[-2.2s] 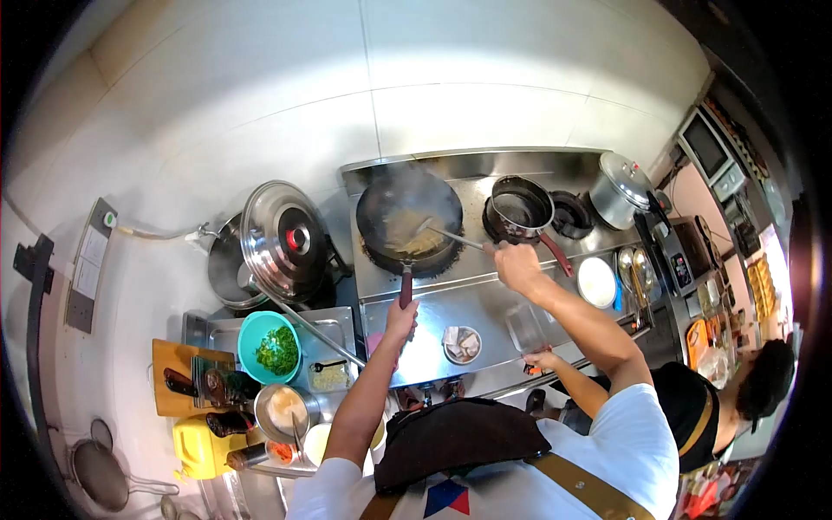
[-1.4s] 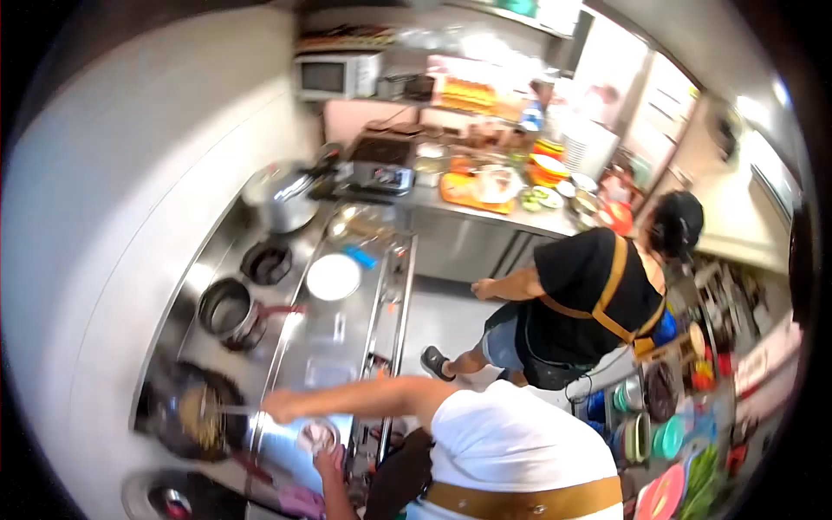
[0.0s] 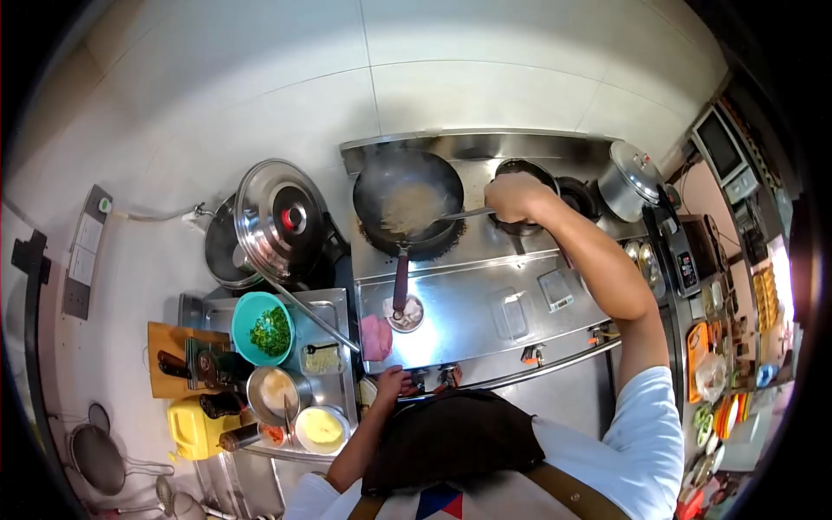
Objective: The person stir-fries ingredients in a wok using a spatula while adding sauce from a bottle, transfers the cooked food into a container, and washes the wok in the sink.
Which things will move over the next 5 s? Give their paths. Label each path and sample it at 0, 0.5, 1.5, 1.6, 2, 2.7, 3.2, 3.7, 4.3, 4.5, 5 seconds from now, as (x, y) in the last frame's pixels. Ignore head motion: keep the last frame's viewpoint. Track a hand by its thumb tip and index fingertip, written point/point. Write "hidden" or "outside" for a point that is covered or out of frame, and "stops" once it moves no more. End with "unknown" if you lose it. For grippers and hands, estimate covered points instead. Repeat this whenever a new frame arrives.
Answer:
long metal spatula: (463, 214) (451, 190) (464, 191) (450, 193) (450, 186) (427, 216) (462, 218) (480, 215) (483, 194) (453, 205) (484, 187)
left hand: (403, 370)/(403, 366) (406, 372)/(403, 367) (409, 374)/(408, 369) (414, 378)/(414, 373) (436, 386)/(433, 378) (441, 387)/(443, 380) (455, 372)/(456, 370) (516, 327)/(510, 324) (410, 294)/(409, 291) (399, 276)/(388, 274) (425, 285)/(421, 288)
right hand: (505, 211)/(500, 209) (479, 172)/(477, 173) (486, 174)/(494, 176) (475, 188)/(484, 191) (484, 181)/(495, 180) (480, 237)/(464, 223) (506, 247)/(492, 228) (517, 247)/(510, 228) (502, 180)/(507, 180) (471, 195)/(478, 196) (504, 176)/(510, 170)

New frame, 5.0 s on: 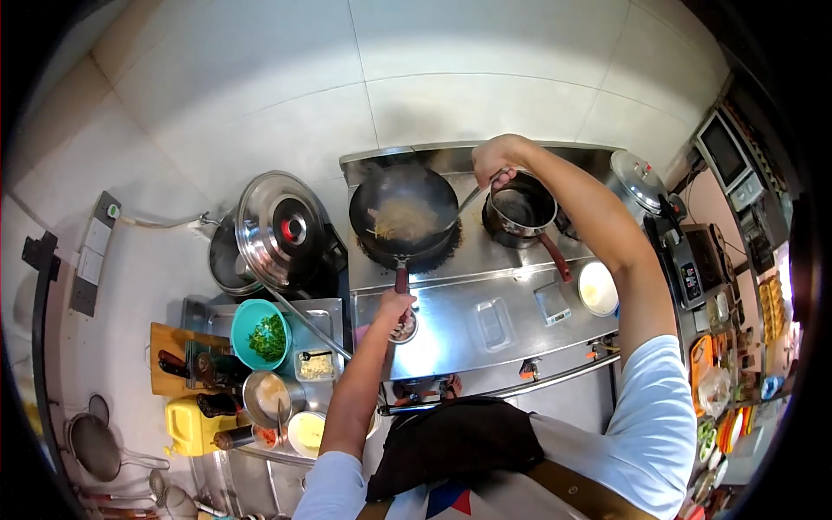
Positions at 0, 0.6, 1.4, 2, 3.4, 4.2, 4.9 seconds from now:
black wok with red handle: (403, 211) (402, 221) (419, 232) (428, 237) (427, 240) (443, 246) (430, 229)
long metal spatula: (468, 200) (445, 227) (478, 258) (490, 248) (489, 290) (496, 308) (535, 342)
left hand: (415, 297)/(411, 300) (416, 308)/(413, 311) (411, 340)/(404, 341) (409, 346)/(406, 344) (410, 353)/(407, 350) (417, 358)/(411, 359) (411, 336)/(408, 339)
right hand: (488, 189)/(494, 183) (483, 242)/(482, 239) (515, 290)/(517, 279) (533, 268)/(537, 260) (520, 329)/(522, 317) (523, 348)/(526, 337) (554, 396)/(561, 383)

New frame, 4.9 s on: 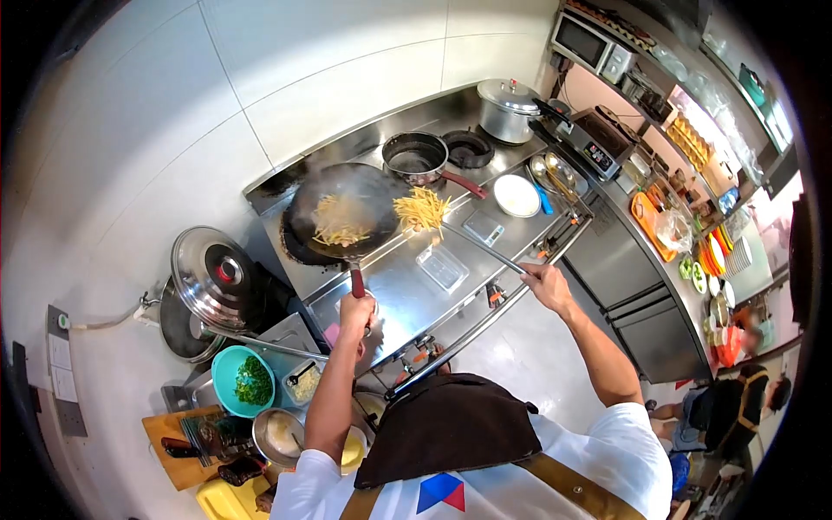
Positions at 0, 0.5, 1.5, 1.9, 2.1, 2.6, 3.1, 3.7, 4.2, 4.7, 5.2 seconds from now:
black wok with red handle: (346, 212) (344, 210) (345, 209) (346, 208) (343, 208) (342, 207) (341, 207) (376, 211) (350, 206) stops
long metal spatula: (480, 244) (492, 283) (491, 288) (498, 273) (471, 226) (388, 182) (389, 210) (458, 221) (508, 262) (496, 257) (489, 249)
left hand: (373, 299)/(372, 302) (372, 296)/(370, 299) (374, 295)/(371, 298) (375, 297)/(372, 299) (376, 296)/(372, 299) (366, 302)/(364, 301) (370, 298)/(366, 300) (392, 309)/(386, 312) (376, 295)/(374, 298) stops
right hand: (524, 278)/(523, 266) (525, 315)/(524, 305) (530, 334)/(523, 317) (533, 317)/(531, 305) (518, 258)/(513, 250) (426, 172)/(426, 167) (436, 218)/(430, 212) (510, 241)/(503, 233) (555, 281)/(551, 271) (544, 262)/(537, 259) (536, 264)/(531, 254)

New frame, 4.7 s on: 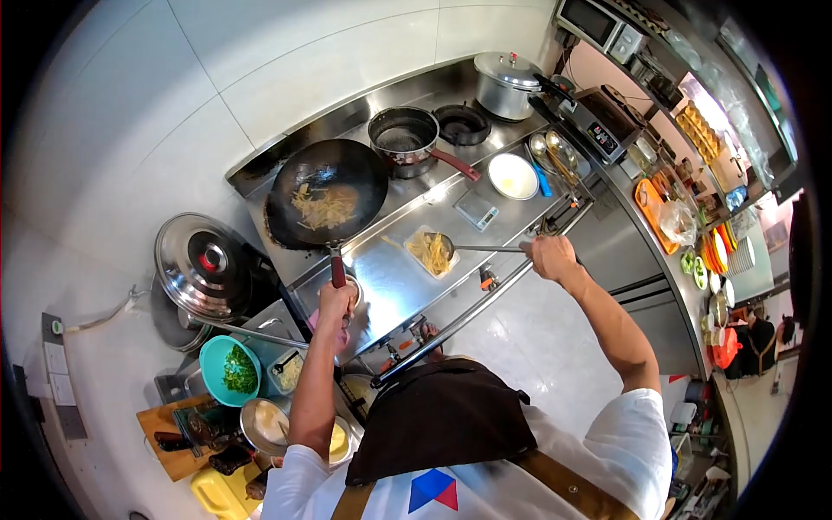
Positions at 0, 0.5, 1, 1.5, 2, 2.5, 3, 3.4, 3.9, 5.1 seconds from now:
black wok with red handle: (328, 192) (326, 193) (330, 191) (329, 191) (327, 192) (332, 192) (327, 192) (335, 197) (364, 197) (343, 187)
long metal spatula: (485, 248) (476, 242) (483, 246) (485, 267) (488, 257) (401, 189) (364, 204) (402, 198) (449, 209) (487, 228)
left hand: (355, 288)/(353, 288) (355, 286)/(353, 288) (355, 287)/(352, 290) (354, 285)/(352, 288) (353, 288)/(351, 291) (355, 291)/(353, 290) (359, 292)/(355, 289) (360, 298)/(355, 299) (373, 307)/(366, 310) (363, 286)/(360, 287)
right hand: (537, 257)/(530, 253) (527, 261)/(522, 249) (535, 279)/(529, 264) (533, 309)/(518, 280) (535, 297)/(527, 277) (445, 169)/(449, 168) (404, 225)/(399, 215) (455, 212)/(449, 203) (509, 225)/(502, 212) (539, 220)/(529, 215)

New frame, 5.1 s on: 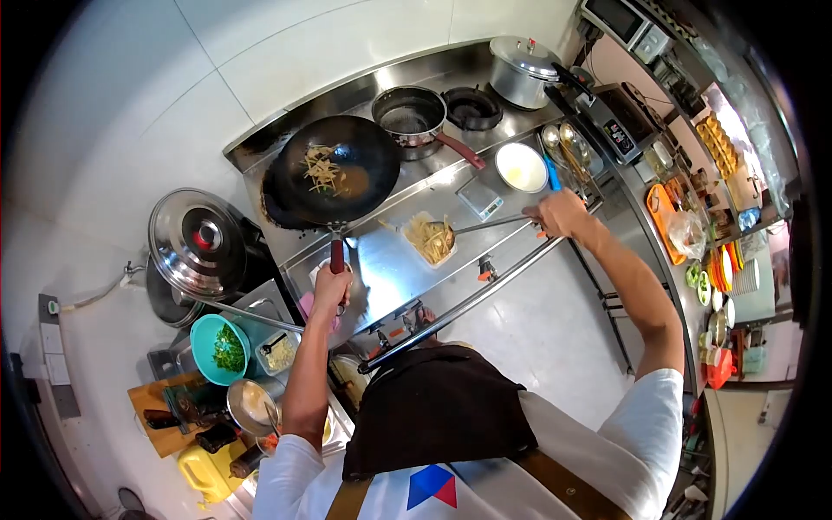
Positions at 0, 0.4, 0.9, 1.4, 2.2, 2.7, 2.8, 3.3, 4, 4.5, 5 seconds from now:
long metal spatula: (487, 224) (452, 210) (446, 222) (474, 239) (466, 238) (476, 255) (479, 262) (479, 266) (481, 214) (369, 140) (350, 152)
right hand: (543, 220)/(533, 214) (475, 181)/(473, 176) (485, 234)/(483, 231) (532, 272)/(524, 257) (524, 277)/(513, 258) (535, 290)/(525, 273) (535, 293)/(525, 278) (535, 295)/(526, 281) (544, 255)/(541, 241) (410, 132)/(410, 128) (395, 140)/(393, 135)

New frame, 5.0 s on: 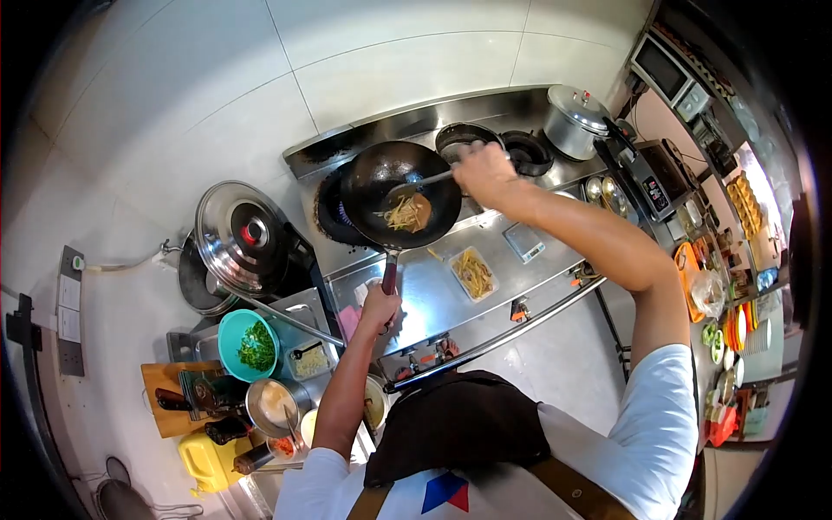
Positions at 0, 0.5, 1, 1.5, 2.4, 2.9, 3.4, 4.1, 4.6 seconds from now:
long metal spatula: (428, 181) (477, 191) (426, 202) (475, 214) (540, 271) (516, 238) (516, 254) (520, 303) (520, 295)
right hand: (472, 178)/(469, 172) (515, 164)/(518, 167) (475, 226)/(470, 216) (530, 229)/(524, 219) (592, 271)/(587, 265) (548, 210)/(553, 208) (557, 250)/(554, 250) (555, 353)/(559, 346) (548, 356)/(551, 347)

